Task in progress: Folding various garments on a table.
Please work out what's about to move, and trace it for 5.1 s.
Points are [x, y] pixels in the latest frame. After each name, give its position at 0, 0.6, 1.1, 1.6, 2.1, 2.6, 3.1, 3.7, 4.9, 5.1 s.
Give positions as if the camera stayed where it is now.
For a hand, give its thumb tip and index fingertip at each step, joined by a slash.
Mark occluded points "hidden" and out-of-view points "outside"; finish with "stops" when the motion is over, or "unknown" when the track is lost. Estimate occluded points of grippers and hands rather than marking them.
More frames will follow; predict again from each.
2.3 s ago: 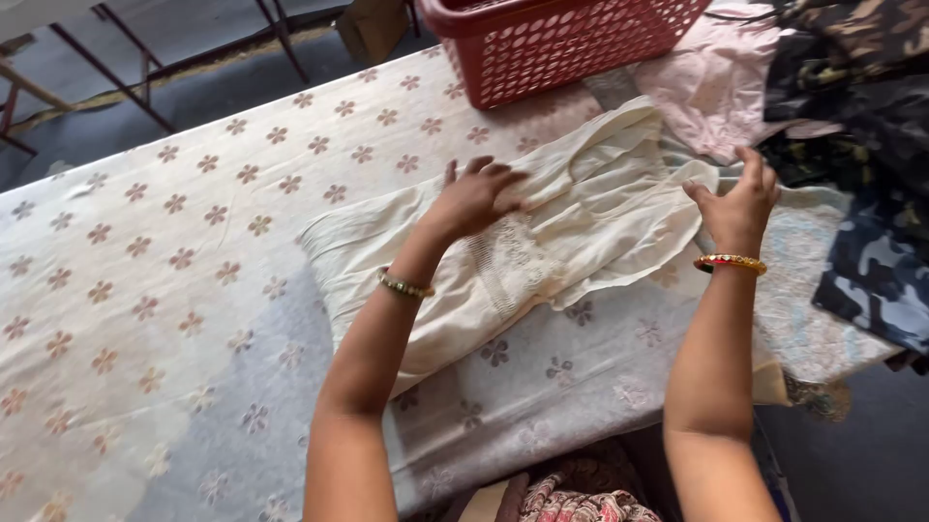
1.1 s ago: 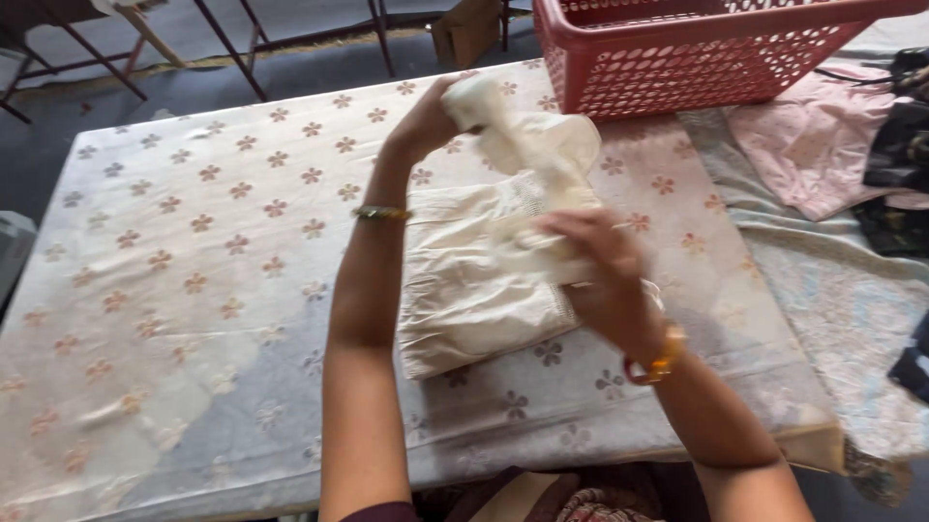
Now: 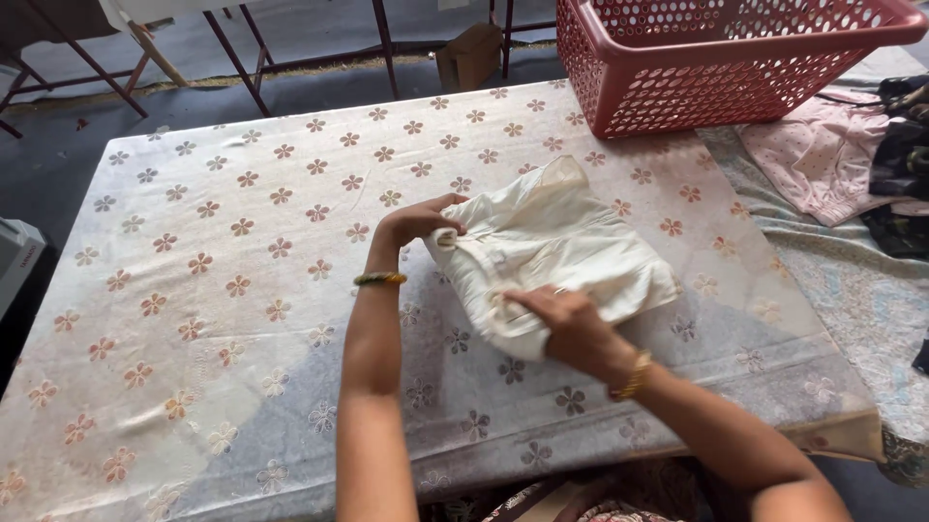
cream sleeveless dress: [549, 258] [564, 131] [549, 258] [549, 258] [542, 262] stops
left hand: [466, 235]/[464, 207] [447, 157]/[454, 139] [447, 286]/[452, 278] [513, 275]/[489, 221] [432, 273]/[419, 217] [428, 288]/[413, 223] [484, 215]/[471, 184] [433, 205]/[441, 195] [425, 308]/[454, 258] [457, 334]/[500, 311]
right hand: [544, 315]/[509, 294] [654, 90]/[670, 78] [673, 278]/[648, 259] [610, 247]/[620, 211] [575, 294]/[568, 271] [487, 359]/[469, 312] [495, 354]/[477, 356] [495, 354]/[475, 346] [492, 345]/[463, 344] [490, 347]/[463, 348]

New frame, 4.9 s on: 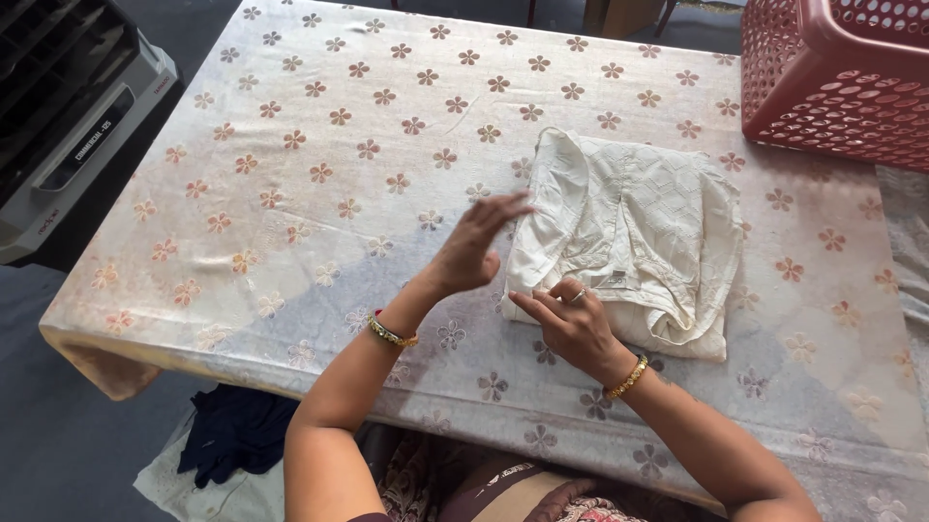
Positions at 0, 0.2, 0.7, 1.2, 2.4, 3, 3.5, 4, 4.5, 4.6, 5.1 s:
left hand: [489, 246]/[536, 206] [509, 283]/[561, 275] [494, 260]/[496, 257] [525, 261]/[510, 258] [527, 285]/[548, 279] [519, 172]/[530, 163] [537, 170]/[533, 195] [531, 198]/[525, 149] [589, 228]/[611, 187] [602, 226]/[641, 206] [678, 284]/[685, 276]
right hand: [540, 305]/[513, 293] [538, 306]/[512, 297] [536, 298]/[528, 270] [552, 269]/[551, 251] [542, 292]/[547, 255] [551, 300]/[543, 284] [551, 298]/[546, 284] [530, 321]/[509, 305] [661, 257]/[679, 230] [701, 253]/[730, 219] [733, 255]/[744, 225]

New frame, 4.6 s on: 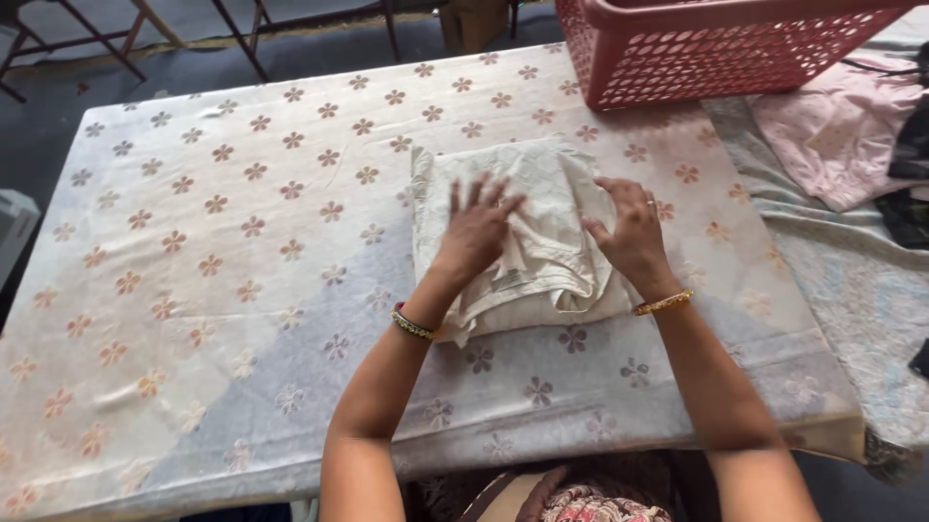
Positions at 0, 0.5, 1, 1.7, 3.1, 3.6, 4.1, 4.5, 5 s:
left hand: [495, 225]/[522, 195] [575, 255]/[578, 247] [560, 226]/[565, 222] [505, 218]/[507, 211] [441, 165]/[413, 147] [439, 164]/[428, 146] [490, 187]/[478, 155] [494, 218]/[491, 187] [510, 309]/[506, 258]
right hand: [584, 221]/[595, 185] [613, 213]/[612, 184] [553, 237]/[557, 201] [573, 211]/[584, 188] [560, 157]/[588, 132] [555, 162]/[566, 144] [501, 205]/[507, 163] [518, 220]/[519, 181] [550, 292]/[544, 246]

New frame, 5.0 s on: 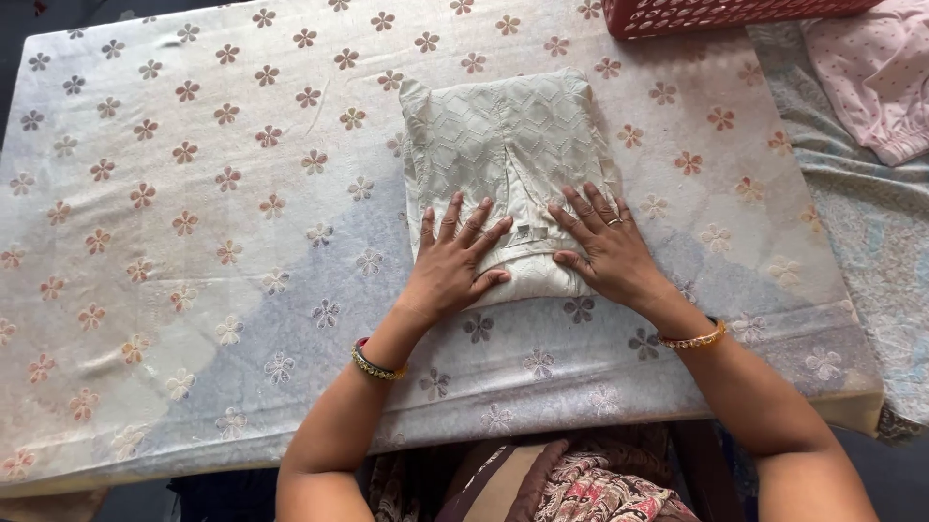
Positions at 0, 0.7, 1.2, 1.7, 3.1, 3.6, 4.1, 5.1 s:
cream sleeveless dress: [508, 191] [521, 193] [508, 200] [508, 200] [494, 204] [506, 201] [509, 201] [517, 186]
left hand: [511, 276]/[508, 220] [444, 221]/[405, 169] [479, 230]/[466, 188] [563, 224]/[594, 192] [567, 189]/[581, 167] [569, 179]/[583, 145] [593, 254]/[604, 197] [426, 69]/[414, 61]
right hand: [555, 258]/[550, 207] [609, 213]/[633, 169] [623, 200]/[630, 170] [600, 253]/[608, 229] [575, 203]/[610, 162] [574, 223]/[629, 137] [618, 242]/[610, 201] [580, 48]/[593, 44]

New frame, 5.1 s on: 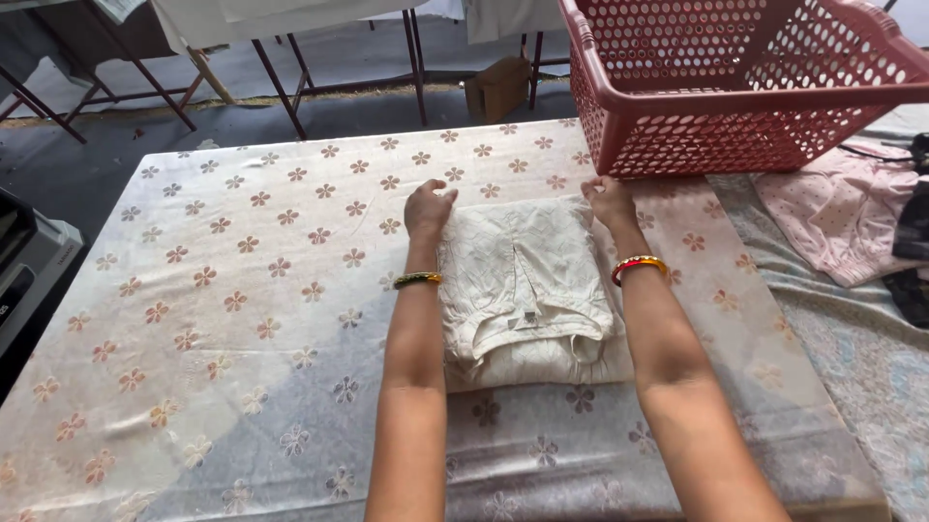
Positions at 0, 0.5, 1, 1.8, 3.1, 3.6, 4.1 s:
left hand: [454, 192]/[444, 185] [424, 201]/[434, 191] [469, 233]/[449, 207] [467, 363]/[491, 346] [463, 358]/[448, 310] [461, 382]/[447, 323] [498, 348]/[510, 307]
right hand: [583, 183]/[594, 180] [593, 187]/[597, 185] [561, 235]/[570, 201] [613, 337]/[592, 322] [611, 337]/[613, 297] [633, 357]/[633, 315] [623, 393]/[567, 329]

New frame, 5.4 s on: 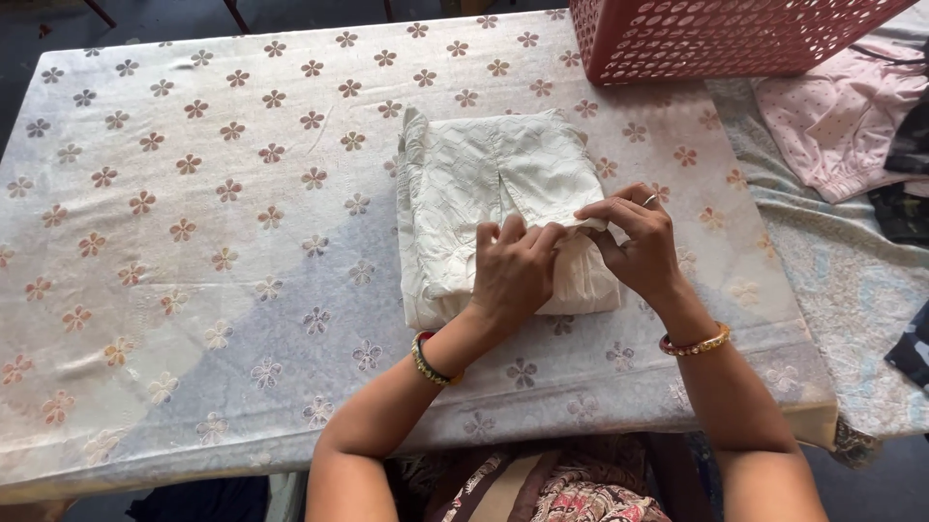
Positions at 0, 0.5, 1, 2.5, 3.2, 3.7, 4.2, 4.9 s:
left hand: [566, 247]/[562, 236] [583, 266]/[563, 244] [537, 295]/[548, 273] [436, 223]/[427, 205] [463, 172]/[466, 116] [453, 151]/[425, 125] [482, 193]/[489, 165] [465, 281]/[450, 232]
right hand: [584, 226]/[580, 214] [582, 224]/[586, 210] [596, 286]/[587, 281] [598, 214]/[603, 187] [550, 160]/[558, 122] [501, 147]/[516, 116] [517, 173]/[523, 135] [594, 250]/[598, 235]

